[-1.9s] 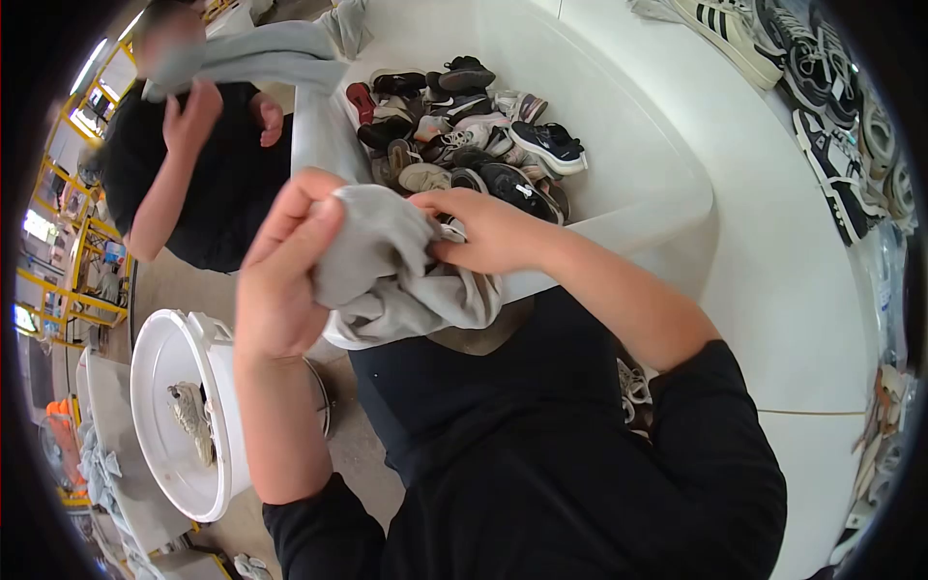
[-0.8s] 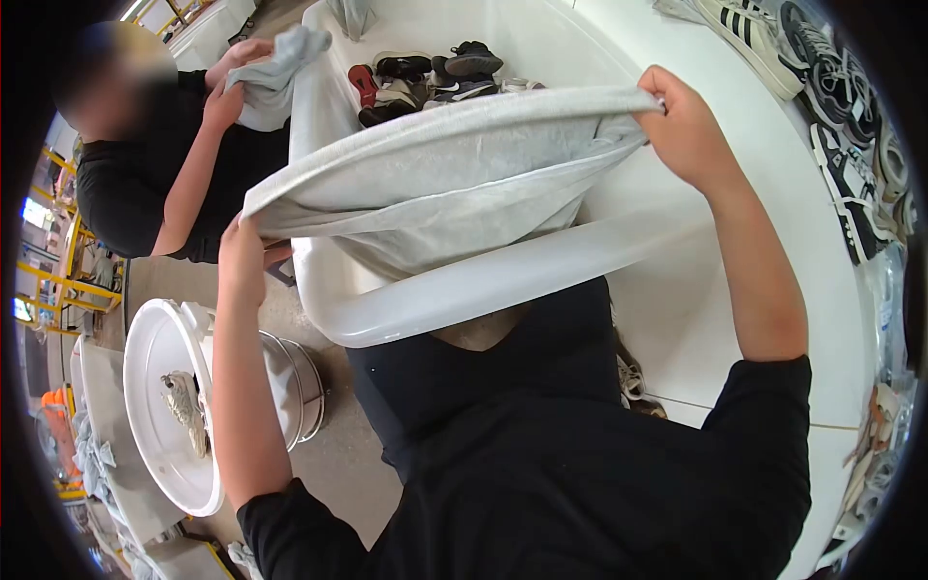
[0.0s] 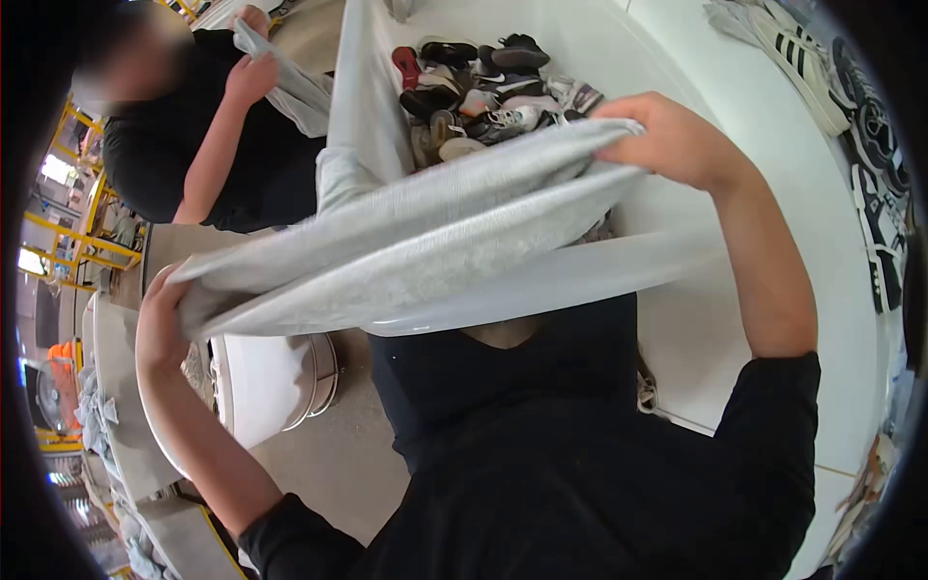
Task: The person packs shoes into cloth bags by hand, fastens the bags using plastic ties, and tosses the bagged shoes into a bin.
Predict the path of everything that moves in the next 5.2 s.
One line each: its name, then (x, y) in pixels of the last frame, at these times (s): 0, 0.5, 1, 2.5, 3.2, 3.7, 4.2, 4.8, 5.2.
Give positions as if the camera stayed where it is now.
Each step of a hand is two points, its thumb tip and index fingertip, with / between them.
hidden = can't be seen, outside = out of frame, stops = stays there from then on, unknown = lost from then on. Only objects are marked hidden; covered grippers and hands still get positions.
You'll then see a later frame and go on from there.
light gray cloth bag: (406, 239) (272, 72) (363, 210) (374, 187) (372, 183) (376, 177) (374, 177) (373, 182) (369, 186)
black running shoe with gray sole edge: hidden (516, 195) (516, 195) (516, 195) (517, 196) (566, 202) (552, 249) stops

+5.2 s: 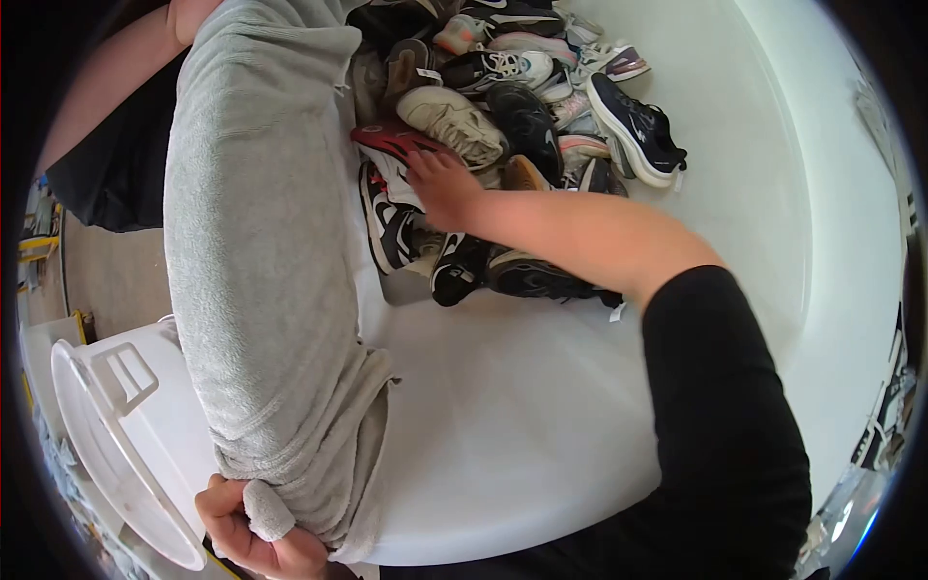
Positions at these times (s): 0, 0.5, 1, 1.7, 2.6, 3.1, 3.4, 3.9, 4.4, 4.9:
light gray cloth bag: (268, 275) (263, 282) (268, 257) (274, 196) (264, 205) (267, 216) (259, 239) (262, 269) (264, 296) (264, 296)
white and red sneaker with red laces: (399, 157) (406, 164) (509, 199) (531, 202) hidden hidden hidden hidden hidden hidden
black and white Nike low-top sneaker: (460, 268) (460, 268) (460, 268) (460, 268) (460, 268) (460, 268) (460, 268) (464, 257) (475, 264) (634, 197)
right hand: (427, 199)/(411, 169) (441, 168)/(440, 144) (534, 198)/(543, 196) (560, 225)/(550, 217) (500, 221)/(494, 214) (519, 164)/(519, 155) (480, 167)/(499, 136) (469, 270)/(449, 230) (514, 266)/(480, 239) (497, 204)/(480, 186)

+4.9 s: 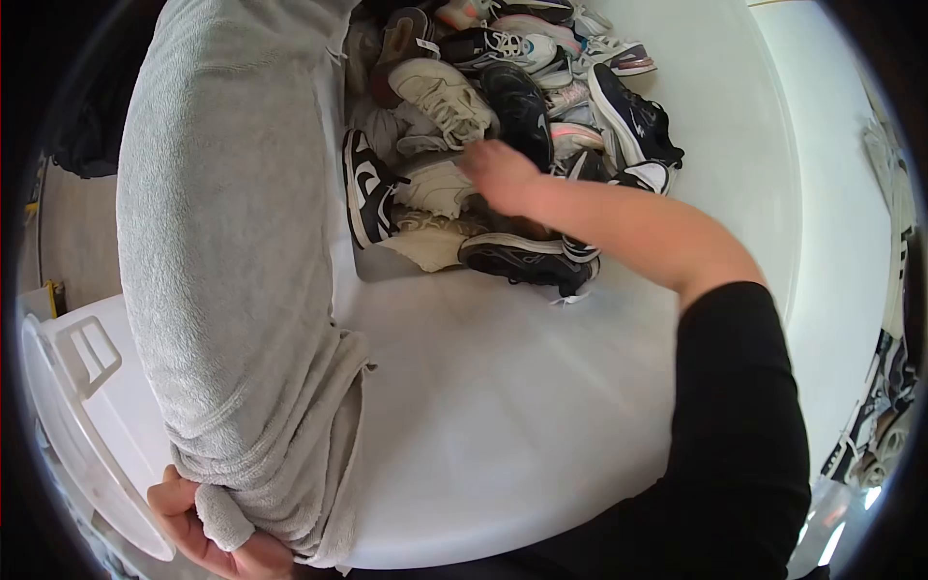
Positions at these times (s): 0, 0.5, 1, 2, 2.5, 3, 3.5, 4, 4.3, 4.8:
light gray cloth bag: (232, 268) (229, 248) (240, 242) (235, 451) outside outside hidden (248, 465) (255, 425) (249, 352)
white sneaker with stitched patches: (438, 188) (436, 187) (508, 140) (752, 480) outside hidden hidden hidden hidden hidden
right hand: (486, 184)/(470, 164) (467, 180)/(450, 156) (566, 159)/(547, 159) (746, 496)/(766, 485) outside outside outside outside/(357, 565) (372, 557)/(363, 535) (526, 178)/(515, 160)

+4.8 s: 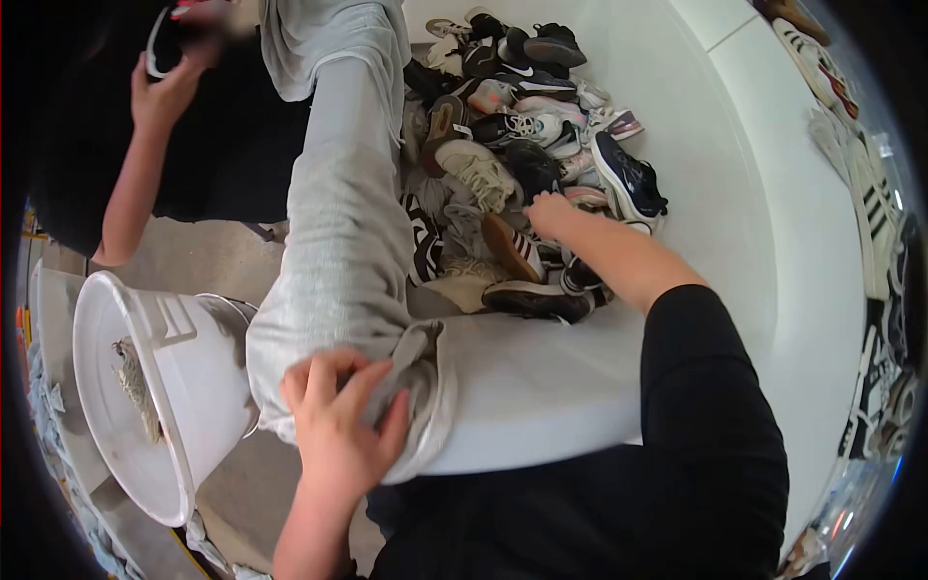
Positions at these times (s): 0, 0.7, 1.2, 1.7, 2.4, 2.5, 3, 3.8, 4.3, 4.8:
light gray cloth bag: (348, 304) (348, 294) (335, 335) (335, 335) (355, 369) (350, 373) (362, 489) (326, 507) (345, 438) (434, 360)
white sneaker with thick laces: (477, 173) (487, 180) (708, 467) (645, 447) (658, 420) (655, 447) (533, 553) hidden hidden hidden
left hand: (390, 403)/(383, 381) (381, 406)/(380, 374) (641, 519)/(683, 474) (583, 473)/(589, 456) (376, 424)/(351, 409) (373, 468)/(338, 438) outside/(530, 568) outside outside (347, 461)/(332, 445)
right hand: (541, 228)/(533, 216) (514, 149)/(512, 157) (823, 452)/(788, 428) (669, 474)/(715, 447) (685, 464)/(729, 405) (702, 486)/(736, 424) outside/(619, 537) (386, 476)/(371, 449) (549, 460)/(541, 463) (748, 512)/(765, 512)

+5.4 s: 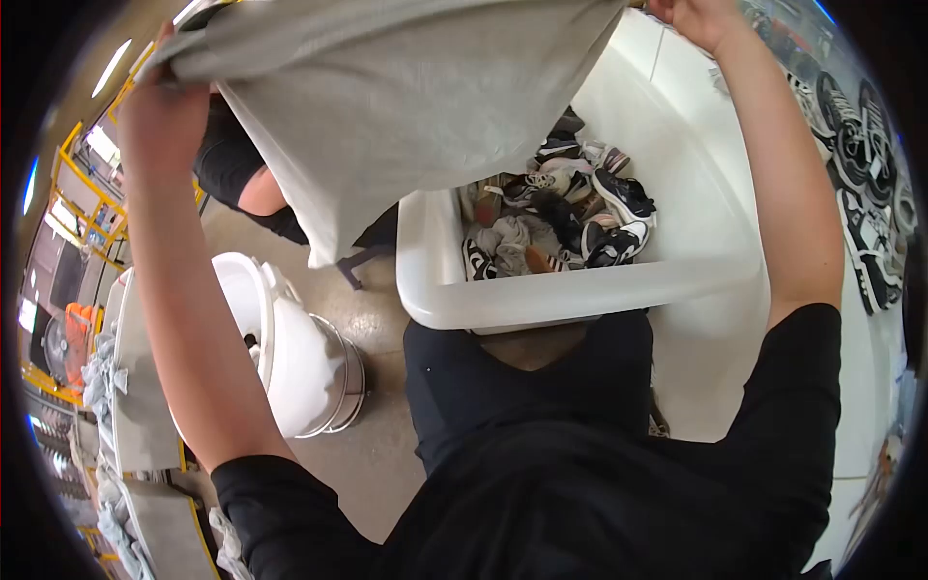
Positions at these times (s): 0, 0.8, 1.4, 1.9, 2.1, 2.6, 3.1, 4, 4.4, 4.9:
light gray cloth bag: (406, 101) (644, 188) (640, 174) (591, 156) (566, 181) (561, 166) (541, 172) (560, 200) (549, 225) (556, 216)
left hand: (161, 51)/(180, 26) (442, 136)/(459, 134) (429, 164)/(436, 168) (516, 106)/(536, 115) (529, 123)/(546, 126) (513, 111)/(516, 115) (490, 122)/(492, 129) (550, 190)/(538, 160) (531, 152)/(522, 150) (517, 153)/(525, 156)
right hand: outside (772, 187)/(759, 168) (758, 145)/(750, 148) (590, 100)/(589, 108) (537, 152)/(536, 135) (562, 160)/(548, 128) (567, 170)/(572, 165) (529, 157)/(538, 137) (506, 144)/(503, 138) (510, 163)/(509, 140)

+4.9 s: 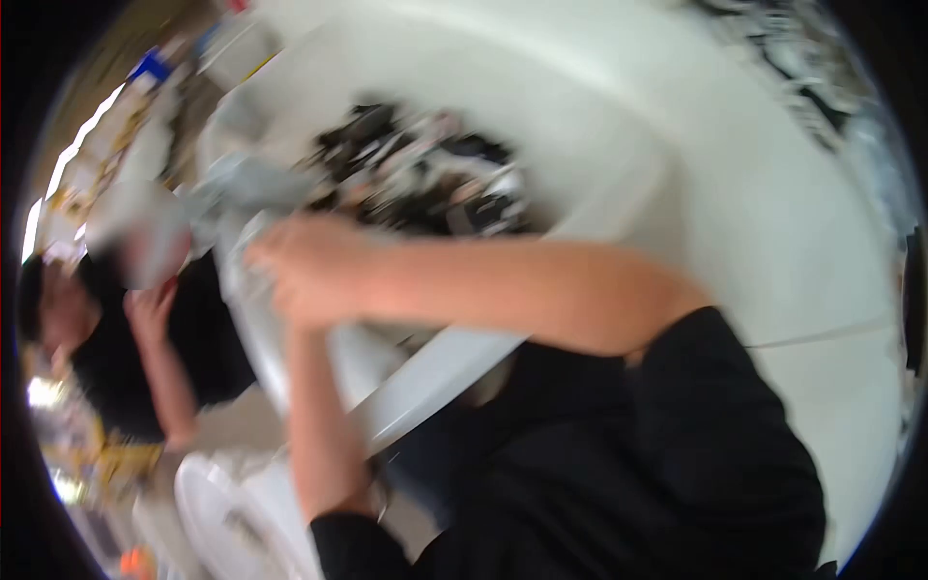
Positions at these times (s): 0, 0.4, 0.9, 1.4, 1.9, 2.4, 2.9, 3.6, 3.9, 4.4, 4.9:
light gray cloth bag: (370, 312) (357, 294) (356, 294) (350, 294) (361, 292) (350, 294) (338, 299) (365, 305) (373, 307) (366, 303) (354, 313)
white plastic zip tie: hidden hidden hidden hidden hidden (247, 278) (275, 271) (318, 261) (322, 258) (328, 250) (303, 275)
left hand: (303, 240)/(317, 231) (276, 240)/(284, 249) (275, 240)/(286, 246) (284, 238)/(292, 244) (297, 232)/(311, 236) (332, 248)/(319, 222) (276, 244)/(299, 236) (301, 237)/(317, 236) (299, 239)/(322, 234) (317, 242)/(329, 239) (294, 252)/(308, 245)
right hand: (282, 293)/(266, 263) (762, 129)/(769, 113) (897, 270)/(897, 266) (899, 248)/(898, 245) (559, 107)/(561, 94) (344, 237)/(338, 224) (343, 309)/(330, 305) (311, 265)/(328, 279) (316, 263)/(333, 279) (316, 246)/(328, 264) (305, 287)/(304, 286)

